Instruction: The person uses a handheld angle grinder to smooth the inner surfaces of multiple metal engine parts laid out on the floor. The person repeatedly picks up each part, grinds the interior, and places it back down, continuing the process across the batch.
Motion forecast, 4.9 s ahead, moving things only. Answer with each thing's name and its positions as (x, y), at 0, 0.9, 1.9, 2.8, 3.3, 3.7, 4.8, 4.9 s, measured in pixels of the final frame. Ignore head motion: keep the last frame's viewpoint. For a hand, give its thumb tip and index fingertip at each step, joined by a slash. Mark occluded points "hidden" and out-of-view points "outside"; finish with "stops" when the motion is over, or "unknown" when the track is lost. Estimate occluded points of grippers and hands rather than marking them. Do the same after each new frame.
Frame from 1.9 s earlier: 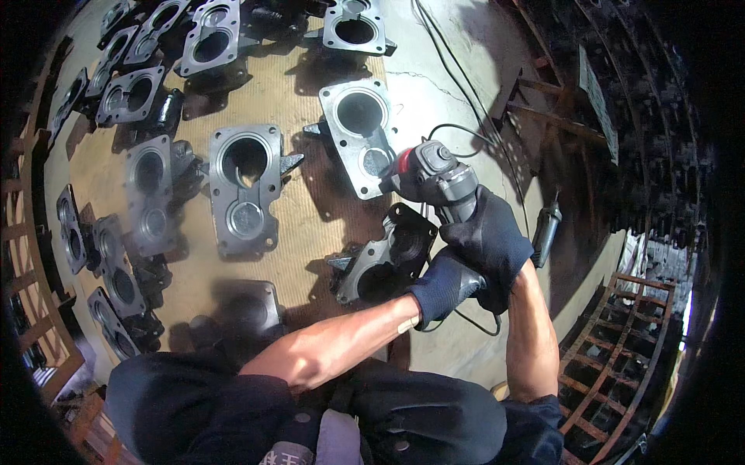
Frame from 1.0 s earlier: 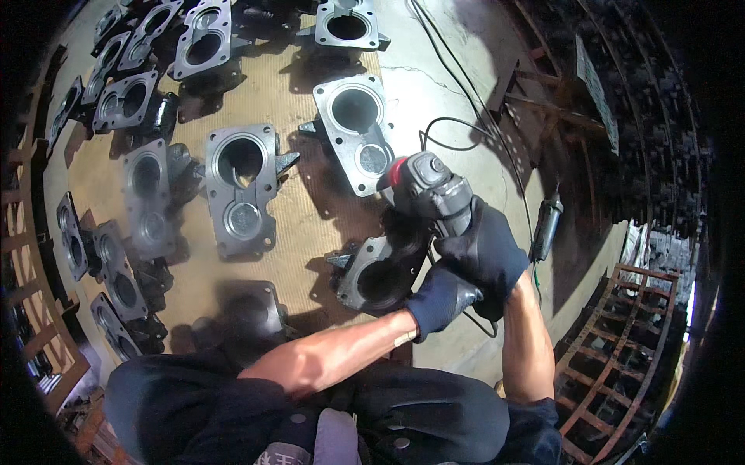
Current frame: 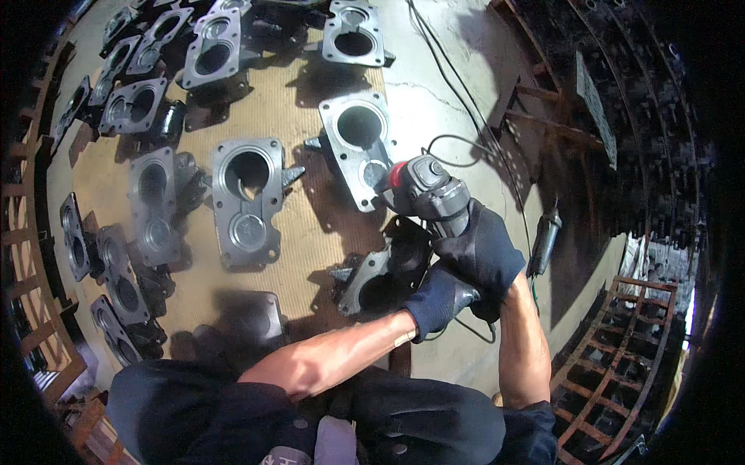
angle grinder with red wheel: (443, 202) (431, 138) (421, 114) (388, 158) (404, 175) (387, 149) (416, 131) (394, 132)
left hand: (483, 291)/(482, 274) (479, 217)/(478, 205) (474, 198)/(472, 181) (447, 234)/(442, 211) (459, 249)/(459, 227) (443, 226)/(445, 204) (483, 192)/(484, 176) (466, 191)/(468, 177)
right hand: (438, 243)/(451, 217) (427, 174)/(437, 160) (418, 154)/(431, 141) (382, 201)/(400, 170) (397, 219)/(415, 191) (381, 190)/(396, 169) (424, 170)/(425, 145) (399, 178)/(402, 148)

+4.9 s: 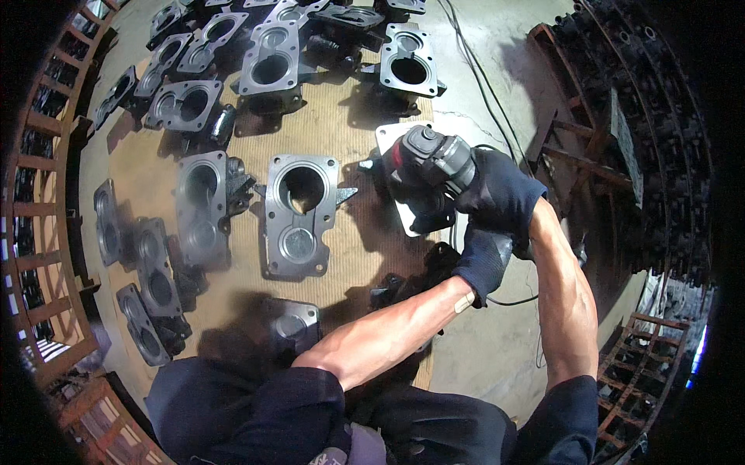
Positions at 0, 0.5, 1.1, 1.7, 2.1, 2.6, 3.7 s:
angle grinder with red wheel: (451, 164) (475, 167) (466, 257) (453, 250) (445, 219) (494, 221) (475, 200)
left hand: (510, 226)/(513, 213) (521, 230)/(530, 221) (499, 317)/(508, 304) (483, 305)/(494, 291) (490, 299)/(488, 275) (508, 305)/(515, 291) (501, 283)/(503, 268)
right hand: (454, 209)/(457, 181) (476, 209)/(486, 187) (459, 293)/(471, 260) (448, 288)/(464, 261) (443, 265)/(454, 241) (481, 255)/(492, 239) (466, 241)/(476, 223)

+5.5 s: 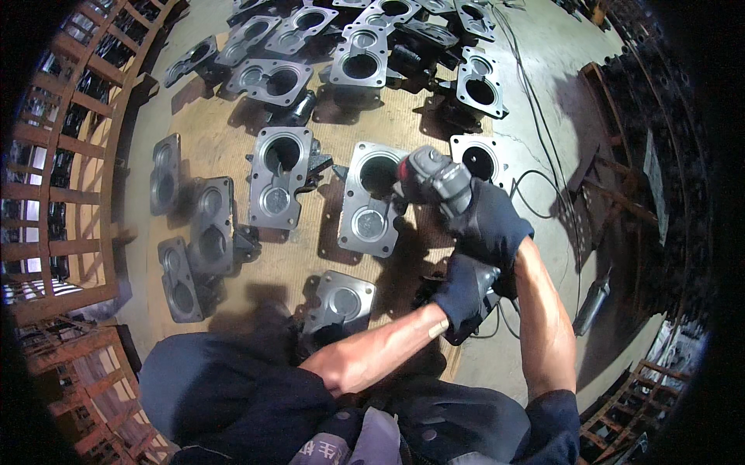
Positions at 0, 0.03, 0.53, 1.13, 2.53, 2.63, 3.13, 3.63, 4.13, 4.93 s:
angle grinder with red wheel: (449, 186) (448, 178) (439, 162) (418, 157) (425, 159) (427, 183) (409, 163) (447, 214) (448, 197) (443, 202)
left hand: (495, 264)/(497, 258) (494, 257)/(496, 251) (494, 235)/(497, 227) (467, 236)/(471, 217) (483, 226)/(491, 221) (485, 239)/(492, 227) (467, 232)/(474, 221) (496, 285)/(500, 270) (490, 277)/(490, 270) (496, 274)/(493, 259)
right hand: (444, 219)/(459, 204) (442, 209)/(457, 199) (436, 200)/(449, 186) (415, 195)/(426, 173) (424, 194)/(433, 175) (422, 213)/(431, 192) (408, 199)/(420, 175) (441, 253)/(450, 230) (437, 230)/(451, 213) (438, 245)/(443, 222)

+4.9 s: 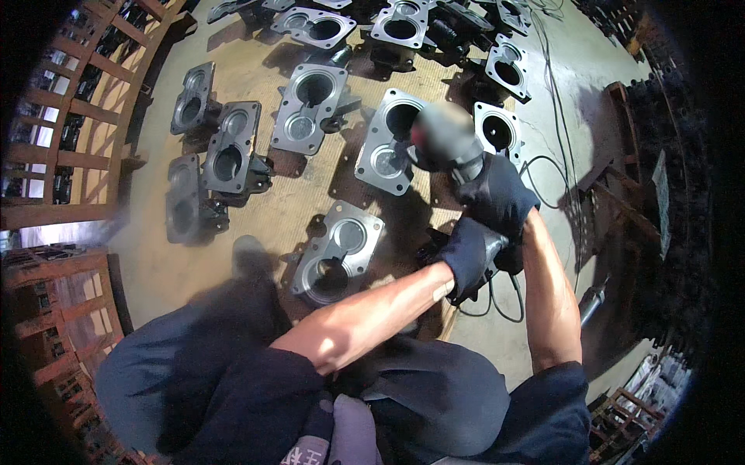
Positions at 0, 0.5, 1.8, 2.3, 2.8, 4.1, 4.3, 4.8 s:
angle grinder with red wheel: (462, 157) (458, 180) (436, 201) (416, 192) (429, 188) (435, 196) (426, 189) (433, 168)
left hand: (504, 240)/(502, 227) (498, 261)/(505, 241) (469, 256)/(481, 247) (457, 244)/(474, 234) (474, 243)/(487, 235) (476, 252)/(486, 243) (473, 246)/(481, 238) (475, 221)/(474, 217)
right hand: (453, 193)/(460, 176) (461, 213)/(465, 193) (430, 232)/(442, 207) (412, 225)/(422, 200) (420, 218)/(430, 191) (420, 230)/(437, 200) (417, 221)/(429, 193) (428, 202)/(436, 176)

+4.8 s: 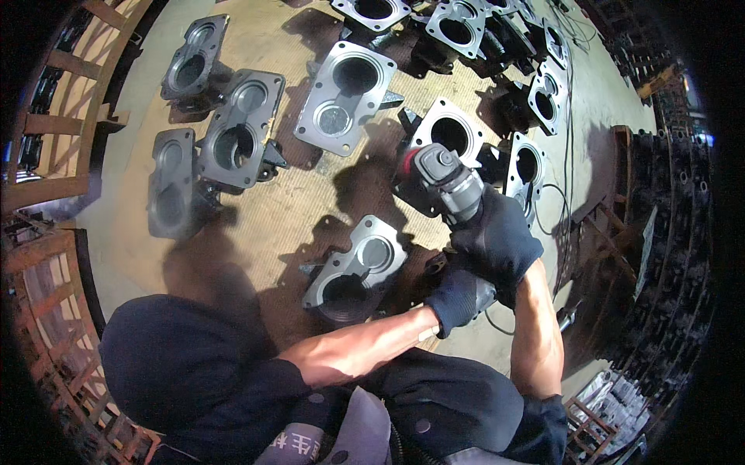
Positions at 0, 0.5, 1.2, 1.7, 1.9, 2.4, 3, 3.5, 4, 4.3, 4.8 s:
angle grinder with red wheel: (458, 189) (467, 186) (461, 152) (448, 179) (449, 166) (464, 143) (434, 216) (417, 208) (450, 159) (461, 198) (462, 147)
left hand: (485, 246)/(485, 242) (487, 247)/(498, 241) (496, 227)/(505, 218) (479, 239)/(491, 229) (484, 231)/(495, 221) (501, 226)/(507, 215) (453, 275)/(465, 266) (442, 260)/(451, 248) (490, 235)/(496, 224) (479, 259)/(492, 252) (496, 216)/(501, 207)
right hand: (456, 231)/(464, 202) (464, 232)/(475, 199) (460, 193)/(463, 169) (448, 217)/(455, 188) (451, 211)/(453, 180) (458, 188)/(469, 168) (439, 257)/(451, 228) (429, 238)/(433, 212) (452, 198)/(455, 175) (468, 234)/(478, 209) (485, 184)/(484, 159)

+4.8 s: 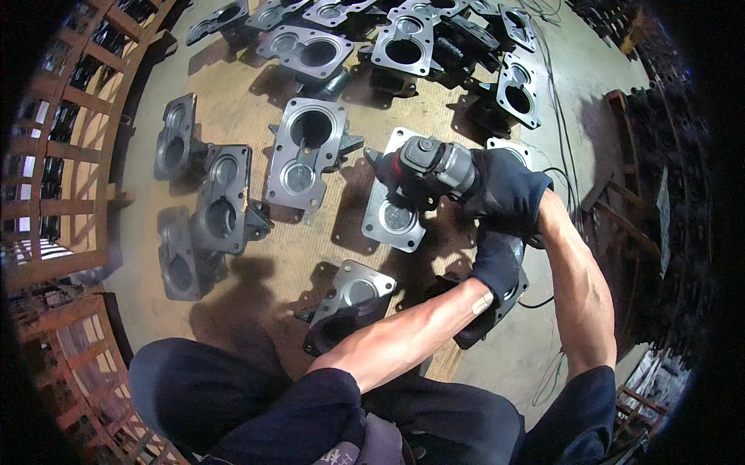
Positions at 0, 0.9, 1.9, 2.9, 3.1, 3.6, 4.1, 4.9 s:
angle grinder with red wheel: (449, 170) (472, 166) (582, 320) (488, 300) (474, 291) (469, 271) (474, 270) (519, 355)
left hand: (502, 231)/(507, 219) (499, 274)/(496, 258) (407, 198)/(440, 170) (422, 343)/(415, 321) (449, 383)/(441, 361) (467, 354)/(474, 343) (461, 354)/(463, 348) (497, 429)/(502, 407)
right hand: (467, 208)/(465, 182) (474, 204)/(477, 181) (562, 343)/(570, 326) (468, 336)/(486, 305) (455, 331)/(468, 299) (453, 310)/(469, 282) (452, 306)/(467, 285) (498, 378)/(512, 361)

